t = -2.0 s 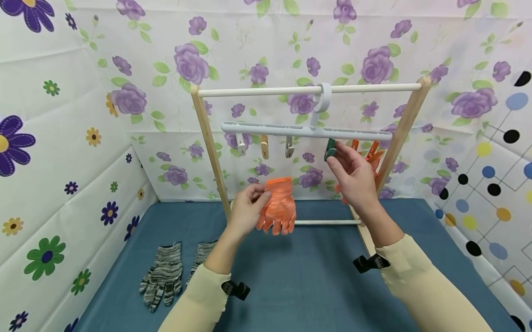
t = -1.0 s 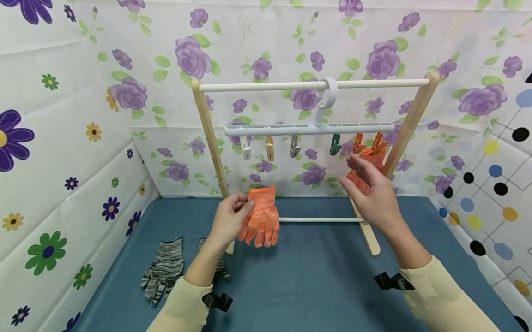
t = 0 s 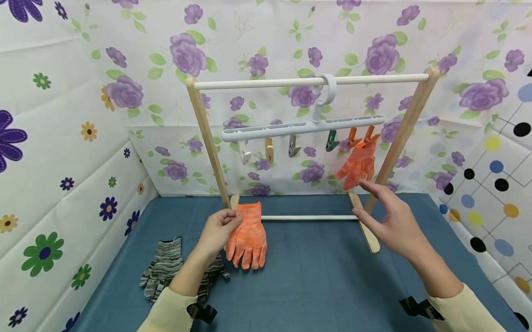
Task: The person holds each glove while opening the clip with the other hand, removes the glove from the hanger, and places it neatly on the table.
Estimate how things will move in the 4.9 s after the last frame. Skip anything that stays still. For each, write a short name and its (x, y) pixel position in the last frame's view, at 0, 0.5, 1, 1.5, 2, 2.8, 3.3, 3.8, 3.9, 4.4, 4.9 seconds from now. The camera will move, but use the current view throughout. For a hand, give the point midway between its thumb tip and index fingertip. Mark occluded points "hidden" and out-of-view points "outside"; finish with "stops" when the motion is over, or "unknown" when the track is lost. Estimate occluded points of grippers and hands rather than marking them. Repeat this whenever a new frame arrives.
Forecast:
orange knit glove: (248, 236) (251, 243) (253, 253) (255, 258) (248, 246) stops
orange knit glove: (358, 163) (358, 163) (358, 163) (358, 163) (358, 163) (358, 163) (358, 163) (358, 163) (358, 163) (371, 163) (369, 173)
left hand: (239, 214) (239, 222) (243, 228) (242, 229) (245, 226) (283, 195) (315, 174) (338, 160) (341, 157) (349, 153) (349, 157)
right hand: (351, 196) (360, 206) (367, 208) (380, 205) (388, 200) (393, 184) (394, 179) (393, 174) (393, 173) (390, 166) (389, 166)

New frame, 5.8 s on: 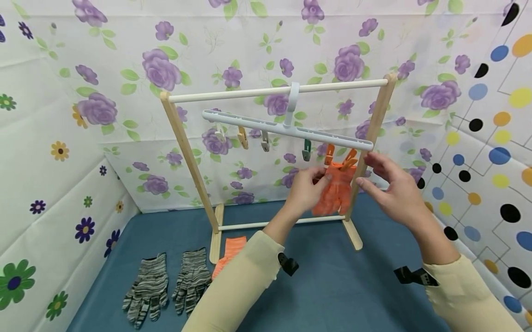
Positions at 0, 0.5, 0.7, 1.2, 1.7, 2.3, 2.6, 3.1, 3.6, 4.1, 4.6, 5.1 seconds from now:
orange knit glove: (336, 189) (337, 197) (337, 196) (339, 199) (340, 200) (333, 204) (325, 207) (309, 214) (297, 222) (289, 232) (282, 247) (280, 257)
orange clothes clip: (350, 158) (352, 164) (352, 164) (351, 165) (350, 167) (349, 167) (350, 168) (351, 165) (354, 161) (357, 159) (368, 154) (364, 157)
left hand: (327, 174) (328, 180) (328, 181) (328, 183) (328, 184) (323, 188) (316, 189) (300, 196) (287, 203) (281, 212) (274, 226) (269, 235)
right hand: (355, 166) (346, 165) (343, 164) (344, 164) (346, 161) (346, 160) (347, 159) (347, 159) (349, 158) (350, 156) (352, 157) (352, 161)

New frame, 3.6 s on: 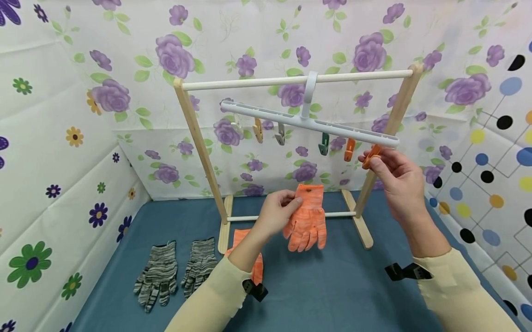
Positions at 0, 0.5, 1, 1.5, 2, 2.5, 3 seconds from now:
orange knit glove: (308, 218) (299, 228) (291, 242) (289, 251) (286, 253) stops
orange clothes clip: (371, 158) (374, 155) (387, 151) stops
left hand: (298, 198) (291, 207) (284, 220) (278, 229) (274, 230) (272, 227) (266, 223)
right hand: (366, 154) (367, 152) (369, 153) (369, 157) (370, 164) (369, 178) (366, 191)

